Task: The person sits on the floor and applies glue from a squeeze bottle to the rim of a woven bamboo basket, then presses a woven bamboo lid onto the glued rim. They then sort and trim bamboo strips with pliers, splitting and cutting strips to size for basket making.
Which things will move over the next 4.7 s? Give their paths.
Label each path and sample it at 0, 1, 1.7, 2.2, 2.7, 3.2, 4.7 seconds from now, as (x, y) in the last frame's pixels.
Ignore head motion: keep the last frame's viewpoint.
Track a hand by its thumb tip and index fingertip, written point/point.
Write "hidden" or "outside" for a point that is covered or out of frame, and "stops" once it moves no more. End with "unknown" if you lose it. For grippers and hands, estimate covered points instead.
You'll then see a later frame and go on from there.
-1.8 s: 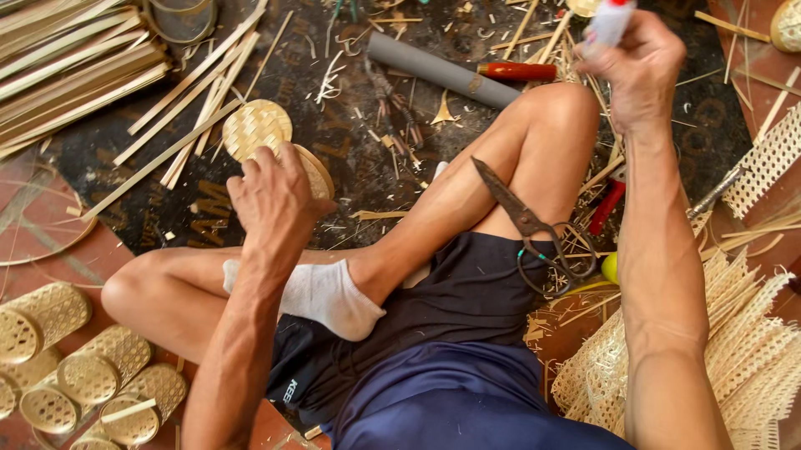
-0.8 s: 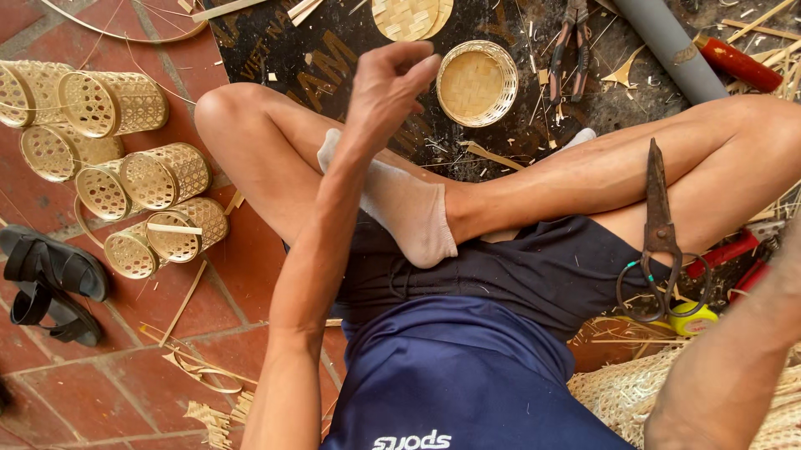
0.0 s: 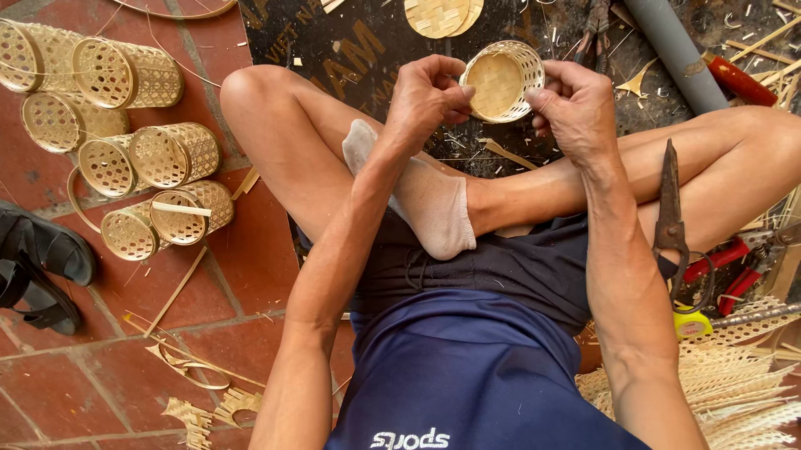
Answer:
woven bamboo basket: (503, 82) (495, 68) stops
gray plastic pipe: (676, 50) (676, 50) (676, 50) (676, 50) (676, 50) (653, 45) (477, 133)
thin pale bamboo strip: hidden hidden outside outside outside outside (631, 161)
left hand: (472, 85)/(467, 72) (369, 10)/(367, 2) (324, 19)/outside (315, 287)/(282, 282) (272, 239)/(266, 238) (682, 81)/(705, 56) (447, 124)/(484, 145)
right hand: (529, 91)/(537, 64) outside outside outside outside outside (681, 167)/(665, 163)

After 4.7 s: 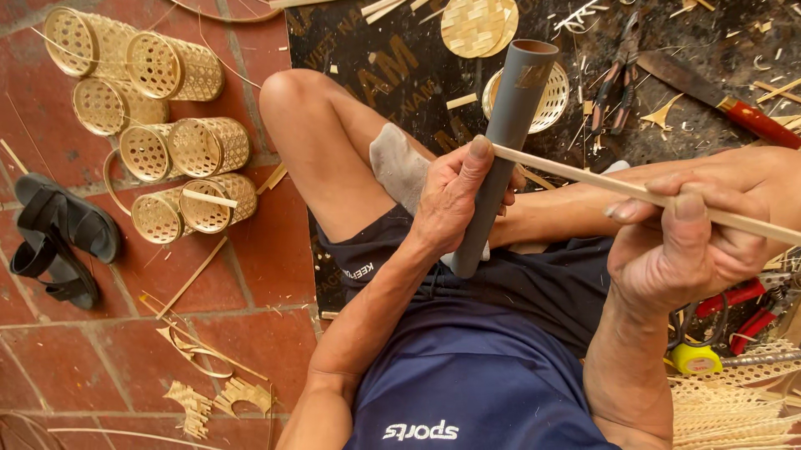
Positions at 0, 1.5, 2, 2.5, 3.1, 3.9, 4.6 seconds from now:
gray plastic pipe: (503, 156) (439, 246) (371, 196) (367, 179) (464, 220) (509, 297) (556, 262)
thin pale bamboo strip: (651, 195) (551, 220) hidden hidden hidden hidden hidden
thin greenish bamboo strip: hidden hidden hidden hidden (641, 210) (584, 217) (584, 293)
left hand: (475, 146)/(507, 169) (434, 225)/(487, 248) (377, 175)/(428, 174) (387, 168)/(432, 157) (458, 198)/(508, 214) (479, 292)/(529, 303) (510, 243)/(539, 272)
right hand: (700, 205)/(685, 201) (609, 185)/(594, 189) unknown

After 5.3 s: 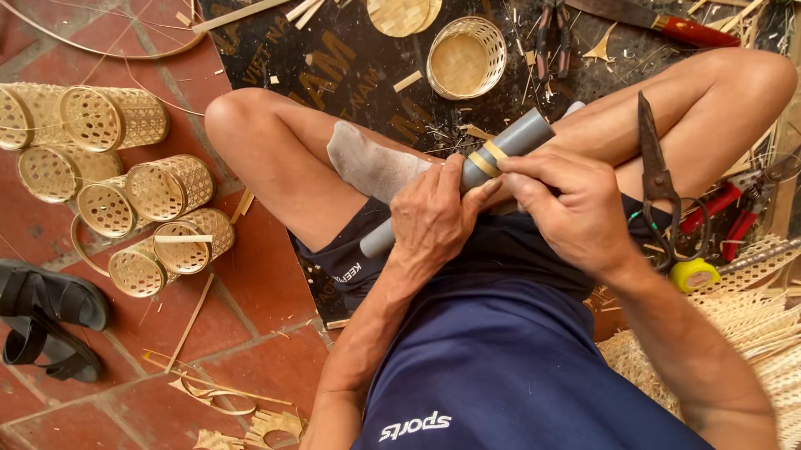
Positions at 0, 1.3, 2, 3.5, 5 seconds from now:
woven bamboo basket: (466, 58) (466, 58) (466, 58) (466, 58) (470, 75)
gray plastic pipe: (461, 179) (399, 122) (271, 223) hidden (282, 215)
thin greenish bamboo strip: (488, 159) (397, 126) (426, 91) (573, 104) (468, 72)
left hand: (497, 183)/(464, 161) (381, 134)/(400, 151) (234, 139)/(231, 141) (450, 38)/(455, 42) (473, 127)/(474, 103)
right hand: (515, 178)/(508, 164) (412, 168)/(413, 112) (466, 104)/(450, 87) (566, 146)/(572, 132) (511, 111)/(494, 96)

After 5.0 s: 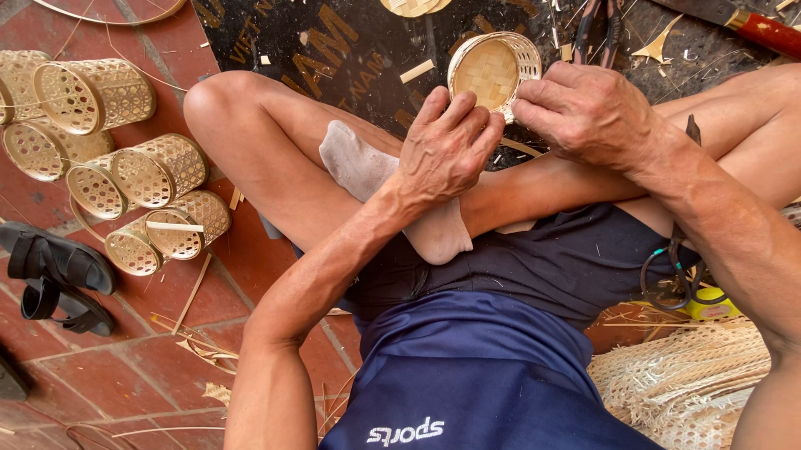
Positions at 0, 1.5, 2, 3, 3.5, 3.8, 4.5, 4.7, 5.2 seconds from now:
woven bamboo basket: (494, 75) (492, 66) (488, 65) (484, 69) (483, 67) (476, 94) (446, 227) (445, 228) (450, 235)
left hand: (490, 140)/(495, 113) (473, 137)/(468, 121) (472, 132)/(466, 118) (460, 132)/(468, 106) (471, 132)/(479, 102) (466, 127)/(482, 105) (446, 278)/(459, 260) (455, 273)/(461, 258) (459, 278)/(465, 266)
right hand: (538, 123)/(519, 105) (508, 114)/(514, 112) (507, 116)/(512, 117) (516, 119)/(528, 117) (501, 115)/(494, 96) (508, 117)/(504, 97) (508, 263)/(507, 254) (501, 267)/(496, 251) (499, 275)/(498, 261)

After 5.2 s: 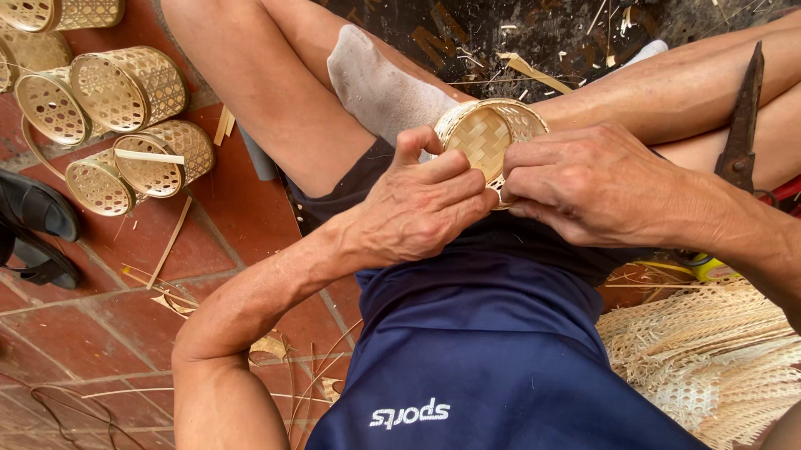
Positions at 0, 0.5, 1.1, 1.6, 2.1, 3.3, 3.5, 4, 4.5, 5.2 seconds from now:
woven bamboo basket: (491, 148) (493, 130) (499, 137) (497, 138) (503, 115) (440, 126) (432, 118) (431, 106) (405, 86) (426, 106)
left hand: (483, 212)/(491, 198) (484, 201)/(497, 176) (489, 199)/(498, 183) (482, 207)/(487, 193) (422, 173)/(410, 129) (408, 207)/(415, 185) (406, 192)/(410, 167) (411, 181)/(415, 146) (436, 170)/(429, 133) (387, 95)/(378, 53)
right hand: (524, 213)/(525, 197) (550, 104)/(563, 113) (502, 105)/(532, 80) (532, 204)/(539, 198) (530, 180)/(519, 162) (484, 189)/(459, 171) (478, 177)/(449, 155) (488, 154)/(460, 139) (476, 91)/(473, 67) (435, 48)/(464, 58)

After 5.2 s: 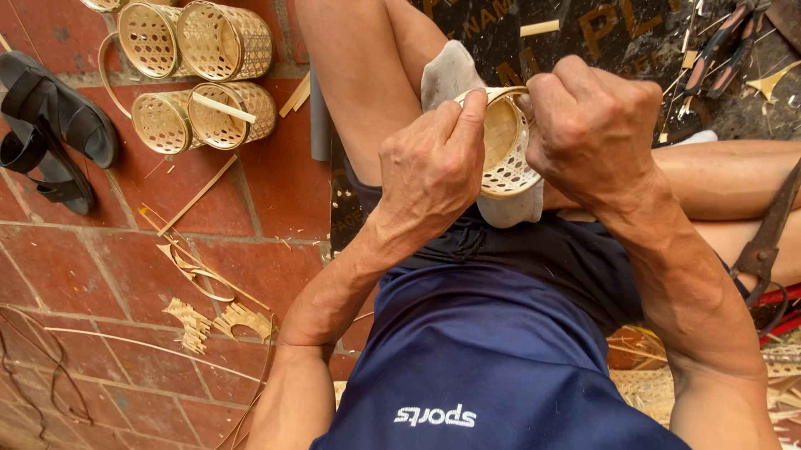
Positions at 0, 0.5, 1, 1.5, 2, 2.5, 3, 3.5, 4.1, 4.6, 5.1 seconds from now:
woven bamboo basket: (503, 141) (493, 175) (492, 159) (499, 151) (550, 86) (582, 142) (619, 79) (602, 88) (638, 46) (577, 67) (124, 84)
left hand: (472, 123)/(480, 87) (468, 160)/(467, 124) (464, 128)/(476, 101) (462, 122)/(469, 105) (492, 112)/(499, 67) (540, 162)/(560, 124) (570, 67)/(581, 28) (562, 71)/(573, 45) (561, 124)/(555, 106) (528, 135)/(512, 128) (118, 93)/(89, 81)
right hand: (523, 95)/(548, 111) (512, 134)/(510, 128) (509, 111)/(524, 119) (513, 102)/(530, 97) (627, 85)/(617, 69) (606, 176)/(628, 163) (646, 102)/(659, 80) (609, 118)/(629, 74) (619, 126)/(702, 88) (594, 110)/(655, 68) (518, 72)/(523, 47)

